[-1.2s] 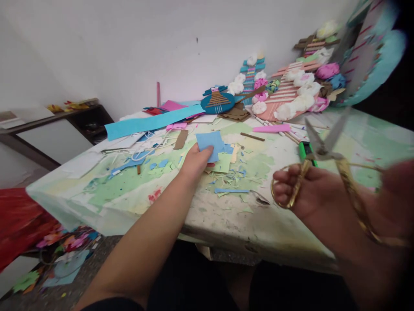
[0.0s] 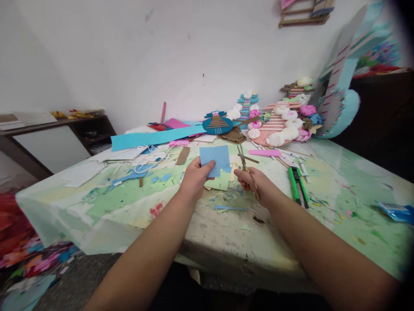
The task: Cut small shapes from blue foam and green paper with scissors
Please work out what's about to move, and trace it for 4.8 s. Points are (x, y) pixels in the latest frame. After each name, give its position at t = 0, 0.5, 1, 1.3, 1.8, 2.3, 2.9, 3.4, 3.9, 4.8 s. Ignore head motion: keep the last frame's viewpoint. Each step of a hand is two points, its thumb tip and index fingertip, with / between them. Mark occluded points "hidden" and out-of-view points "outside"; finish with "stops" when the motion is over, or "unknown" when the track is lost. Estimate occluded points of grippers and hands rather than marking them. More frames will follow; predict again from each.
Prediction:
gold-handled scissors: hidden (248, 165) (247, 165) (248, 165) (253, 164) (257, 165) (233, 181) (229, 182) stops
blue foam sheet: (215, 159) (224, 166) (225, 166) (225, 166) (227, 168) (229, 157) (206, 148) stops
left hand: (216, 161)/(214, 160) (228, 172)/(228, 167) (226, 172)/(226, 168) (225, 170)/(225, 168) (224, 169)/(224, 171) (231, 169)/(230, 172) (210, 160)/(208, 160) stops

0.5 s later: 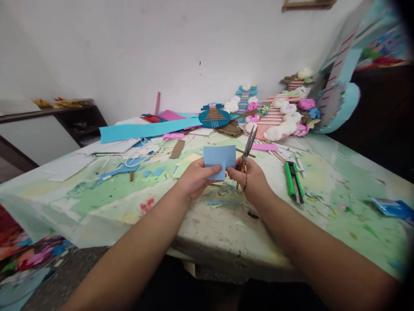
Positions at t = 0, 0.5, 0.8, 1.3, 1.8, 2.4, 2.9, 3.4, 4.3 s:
gold-handled scissors: (245, 160) (244, 159) (244, 159) (249, 159) (254, 160) (228, 176) (224, 177) stops
blue foam sheet: (219, 161) (221, 160) (220, 160) (222, 162) (225, 151) (201, 141) stops
left hand: (223, 166)/(223, 161) (221, 166)/(222, 162) (220, 164)/(221, 162) (219, 164)/(219, 165) (226, 164)/(225, 167) (204, 154)/(202, 153) stops
right hand: (227, 168)/(235, 166) (228, 167)/(236, 166) (228, 167)/(235, 167) (233, 164)/(239, 163) (236, 162)/(242, 164) (219, 179)/(230, 185) (215, 183)/(226, 189) (216, 182)/(224, 191) (215, 186)/(223, 191)

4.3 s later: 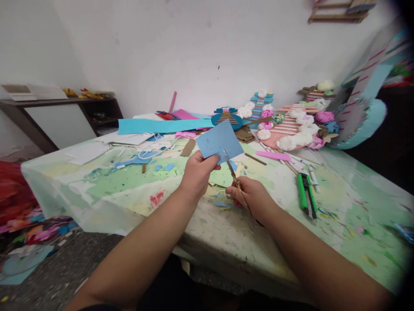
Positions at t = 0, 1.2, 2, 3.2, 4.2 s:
gold-handled scissors: (236, 181) (236, 182) (258, 166) (271, 174) (282, 181)
blue foam sheet: (219, 143) (217, 143) (227, 157) (250, 183) (250, 183)
small blue foam piece: hidden hidden (225, 164) hidden (233, 180)
left hand: (220, 156)/(218, 155) (219, 157)/(217, 158) (223, 161)/(222, 162) (230, 167)/(229, 169) (236, 176)/(233, 178)
right hand: (225, 188)/(232, 195) (226, 189)/(233, 194) (240, 171)/(242, 172) (268, 180)/(272, 182) (238, 186)/(232, 182)

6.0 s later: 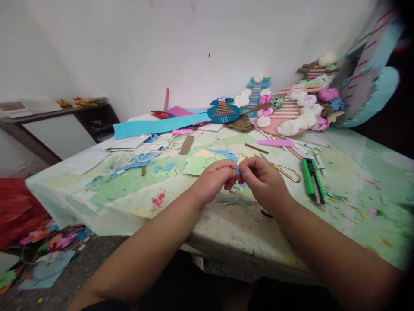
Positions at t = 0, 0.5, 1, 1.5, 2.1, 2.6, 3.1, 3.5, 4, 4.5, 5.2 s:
gold-handled scissors: (282, 170) (282, 170) (282, 170) (282, 170) (282, 170) (282, 170) (271, 168) (271, 156) (236, 170) (237, 169) (243, 165)
small blue foam piece: (238, 171) (238, 172) (239, 171) (241, 166) (241, 162) (240, 160) (227, 161) (230, 159) stops
left hand: (235, 173)/(236, 179) (239, 177)/(232, 184) (238, 176)/(231, 182) (241, 172)/(236, 177) (244, 168)/(241, 167) (238, 166)/(239, 164) (228, 159)/(226, 159) (229, 158)/(228, 157) (227, 155)/(225, 156) (231, 157)/(231, 158) (231, 156)/(227, 153)
right hand: (240, 168)/(241, 172) (241, 170)/(242, 172) (242, 169)/(248, 165) (245, 162)/(258, 163) (246, 160)/(248, 159) (241, 165)/(243, 162) (270, 174)/(280, 175) (274, 165)/(277, 164) (224, 188)/(233, 174) (232, 177)/(236, 177) (236, 170)/(245, 179)

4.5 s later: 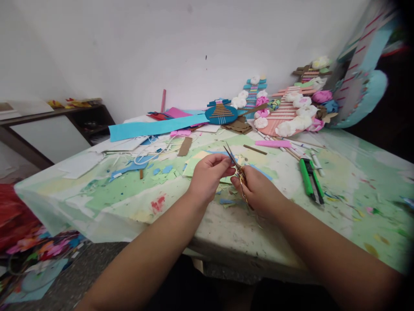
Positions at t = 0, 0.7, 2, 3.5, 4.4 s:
gold-handled scissors: (239, 171) (245, 166) (264, 157) (240, 171) (237, 171)
small blue foam piece: (233, 162) (232, 159) (242, 165) (231, 158) (225, 159)
left hand: (233, 159)/(232, 160) (232, 157)/(228, 154) (242, 165)/(240, 164) (235, 160)/(224, 163) (226, 163)/(214, 167)
right hand: (233, 178)/(237, 178) (237, 171)/(246, 180) (246, 164)/(251, 164) (228, 181)/(242, 180) (228, 182)/(241, 180)

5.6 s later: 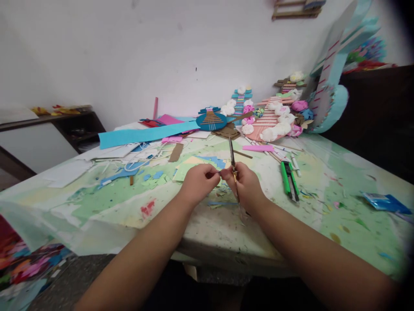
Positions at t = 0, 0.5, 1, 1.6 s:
gold-handled scissors: (234, 168) (238, 168) (233, 170) (242, 162)
small blue foam piece: (220, 174) (223, 175) (221, 172) (219, 193)
left hand: (217, 175)/(217, 180) (223, 176)/(221, 177) (223, 173)/(224, 171) (219, 197)/(219, 193)
right hand: (223, 172)/(227, 175) (226, 169)/(228, 172) (224, 168)/(225, 173) (234, 161)/(235, 169)

